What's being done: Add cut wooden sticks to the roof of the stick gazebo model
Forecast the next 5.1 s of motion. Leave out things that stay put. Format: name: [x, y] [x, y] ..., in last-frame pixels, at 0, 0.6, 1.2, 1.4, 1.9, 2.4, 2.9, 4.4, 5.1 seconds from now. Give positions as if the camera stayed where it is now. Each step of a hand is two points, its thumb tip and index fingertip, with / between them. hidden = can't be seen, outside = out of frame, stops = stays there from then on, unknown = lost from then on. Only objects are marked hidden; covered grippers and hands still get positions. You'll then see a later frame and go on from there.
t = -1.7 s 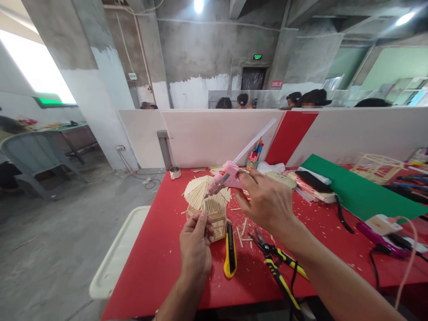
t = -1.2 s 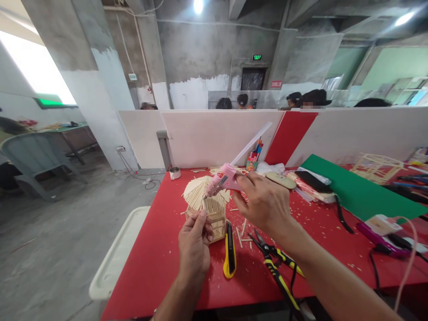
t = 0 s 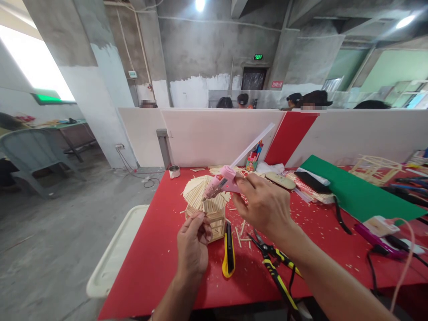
pink hot glue gun: [224, 181] [226, 179] [228, 179] [246, 169] [306, 235] stops
short wooden stick: [204, 207] [204, 206] [204, 206] [204, 215] [252, 241] [250, 220] [227, 215] [239, 241] [240, 237]
small wooden stick offcut: hidden hidden hidden hidden hidden hidden [229, 195] [245, 240] hidden
left hand: [205, 213]/[205, 216] [207, 213]/[205, 217] [206, 213]/[205, 217] [204, 217]/[202, 222] [254, 242]/[251, 247] [249, 230]/[249, 234] [242, 222]/[242, 225] [250, 245]/[247, 252] [245, 239]/[242, 241]
right hand: [238, 189]/[234, 177] [240, 188]/[236, 175] [240, 189]/[237, 175] [254, 184]/[260, 171] [310, 247]/[314, 244] [255, 206]/[252, 209] [232, 195]/[233, 192] [246, 240]/[239, 245] [295, 293]/[286, 252]

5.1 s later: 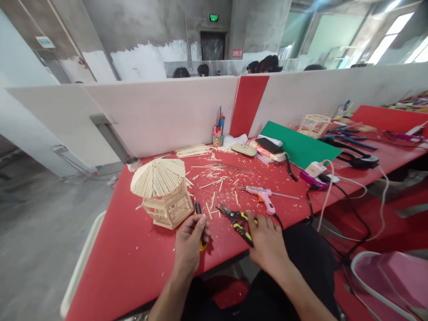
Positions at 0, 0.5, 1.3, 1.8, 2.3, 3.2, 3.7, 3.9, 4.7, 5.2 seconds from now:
pink hot glue gun: [263, 194] [263, 194] [263, 194] [263, 194] [263, 194] [261, 195] [245, 179] [219, 157] [180, 168] [179, 169]
yellow and black cutting pliers: [237, 220] [218, 229] [214, 235] [225, 223] stops
short wooden stick: [203, 217] [198, 213] [200, 225] [197, 219] [193, 225] [188, 219] [156, 211] [153, 210] stops
left hand: [207, 217]/[206, 220] [207, 218]/[207, 224] [207, 224]/[208, 228] [200, 220]/[201, 223] [198, 229]/[200, 232] [192, 224]/[194, 226] [158, 215]/[162, 216] [155, 213]/[160, 213] [151, 211]/[159, 211] [151, 211]/[160, 212]
right hand: [257, 245]/[249, 215] [237, 254]/[231, 221] [228, 252]/[222, 231] [226, 231]/[226, 212] [198, 224]/[194, 226] [255, 205]/[257, 199] [250, 193]/[250, 184] [218, 178]/[215, 164] [179, 177]/[173, 163] [178, 178]/[171, 164]

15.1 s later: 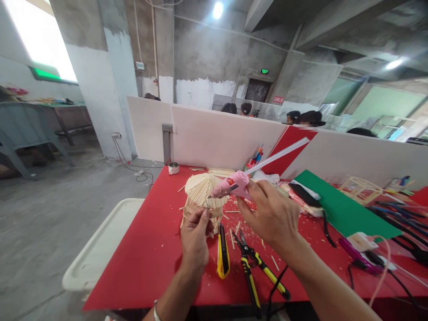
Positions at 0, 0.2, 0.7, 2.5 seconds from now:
pink hot glue gun: [235, 185] [245, 184] [291, 244] [273, 242]
short wooden stick: [207, 208] [206, 208] [231, 237] hidden
left hand: [211, 210]/[208, 212] [210, 212]/[207, 213] [234, 242]/[233, 255] [197, 253]/[195, 236]
right hand: [243, 194]/[244, 181] [246, 201]/[253, 186] [296, 256]/[296, 251] [214, 247]/[213, 222]

